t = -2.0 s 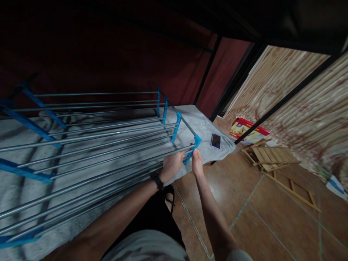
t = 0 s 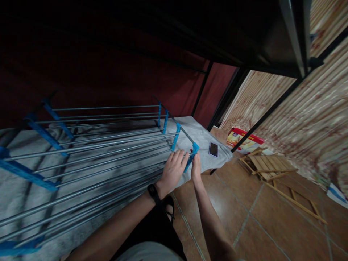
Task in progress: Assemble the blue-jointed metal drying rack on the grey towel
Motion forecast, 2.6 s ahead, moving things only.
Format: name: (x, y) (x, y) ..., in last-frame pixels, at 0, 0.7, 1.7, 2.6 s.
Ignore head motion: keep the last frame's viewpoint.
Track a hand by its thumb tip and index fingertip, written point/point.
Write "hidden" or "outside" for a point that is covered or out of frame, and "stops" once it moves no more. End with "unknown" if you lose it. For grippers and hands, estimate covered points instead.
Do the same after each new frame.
left hand: (182, 165)/(188, 157) (183, 157)/(187, 154) (183, 157)/(188, 154) (173, 142)/(172, 140)
right hand: (197, 156)/(194, 149) (199, 150)/(196, 144) (198, 150)/(196, 144) (201, 140)/(198, 139)

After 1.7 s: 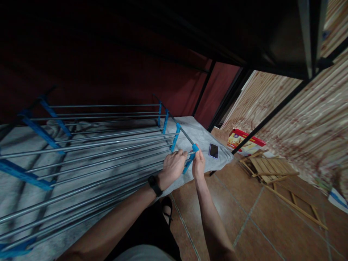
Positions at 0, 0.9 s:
left hand: (182, 159)/(187, 156) (172, 142)/(171, 141)
right hand: (198, 152)/(196, 145) (201, 141)/(198, 139)

